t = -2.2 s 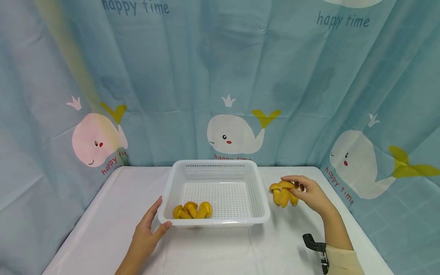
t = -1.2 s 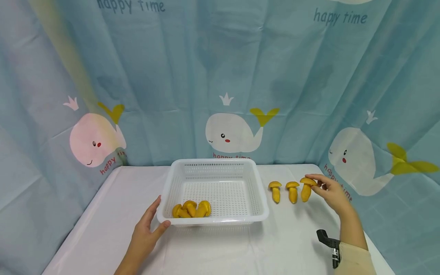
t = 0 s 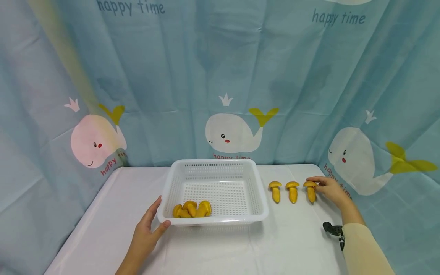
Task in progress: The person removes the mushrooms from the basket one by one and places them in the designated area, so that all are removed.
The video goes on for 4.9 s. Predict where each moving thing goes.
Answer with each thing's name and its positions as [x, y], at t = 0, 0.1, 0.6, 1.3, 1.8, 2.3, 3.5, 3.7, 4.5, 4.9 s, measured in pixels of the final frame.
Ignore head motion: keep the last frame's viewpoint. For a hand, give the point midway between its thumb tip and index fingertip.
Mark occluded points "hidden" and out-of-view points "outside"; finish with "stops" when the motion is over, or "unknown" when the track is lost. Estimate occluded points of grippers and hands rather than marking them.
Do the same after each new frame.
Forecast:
right hand: [308, 185] [308, 185] [307, 185] [307, 183] [296, 176] [269, 174] [198, 192] [198, 194] [202, 204] [204, 202]

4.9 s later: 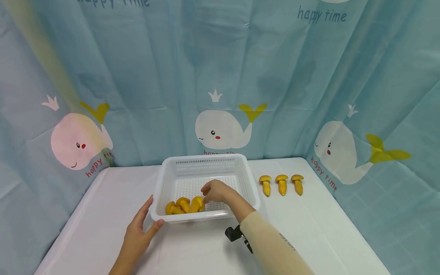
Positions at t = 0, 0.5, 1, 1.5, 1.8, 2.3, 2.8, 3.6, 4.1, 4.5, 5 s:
yellow mushroom: [197, 205] [196, 204] [196, 201] [199, 191] [206, 189] [238, 195] [256, 197] [268, 195] [272, 198] [274, 201] [273, 204]
right hand: [196, 200] [194, 203] [193, 197] [197, 184] [206, 181] [238, 186] [255, 189] [266, 186] [269, 189] [271, 192] [269, 195]

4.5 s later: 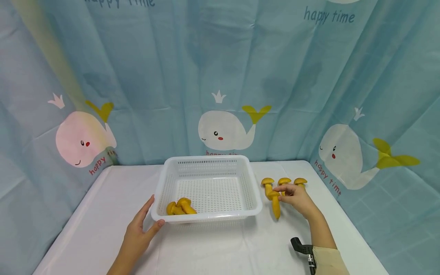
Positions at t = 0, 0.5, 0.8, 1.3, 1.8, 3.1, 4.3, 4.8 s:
right hand: [273, 195] [271, 198] [271, 199] [271, 200] [270, 200] [263, 190] [177, 193] [171, 184]

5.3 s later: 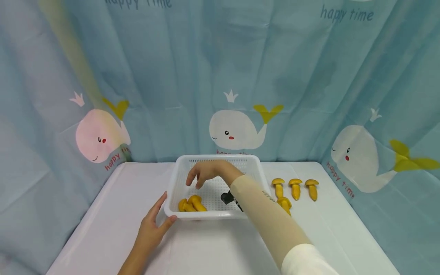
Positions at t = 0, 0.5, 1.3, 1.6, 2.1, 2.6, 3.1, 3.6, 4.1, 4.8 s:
yellow mushroom: [197, 204] [197, 204] [198, 198] [196, 190] [196, 181] [205, 180] [222, 188] [243, 194] [258, 198] [267, 199]
right hand: [186, 189] [186, 199] [186, 195] [185, 187] [186, 175] [196, 172] [215, 179] [240, 185] [256, 189] [266, 190]

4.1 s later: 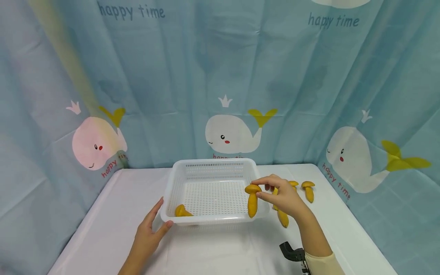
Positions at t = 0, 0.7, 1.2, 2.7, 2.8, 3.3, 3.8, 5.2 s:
yellow mushroom: [253, 199] [262, 200] [274, 197] [304, 199] [304, 200] [304, 204] [303, 206] [301, 211]
right hand: [251, 191] [260, 192] [271, 189] [301, 192] [301, 192] [299, 196] [298, 198] [295, 203]

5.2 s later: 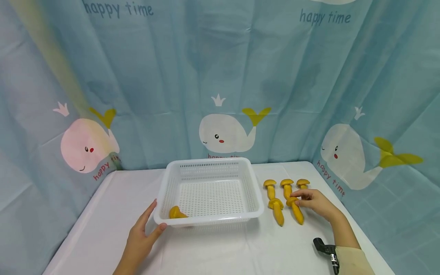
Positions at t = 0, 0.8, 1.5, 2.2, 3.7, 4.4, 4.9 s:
right hand: [290, 201] [289, 201] [292, 199] [291, 194] [237, 196] [188, 178] [169, 185]

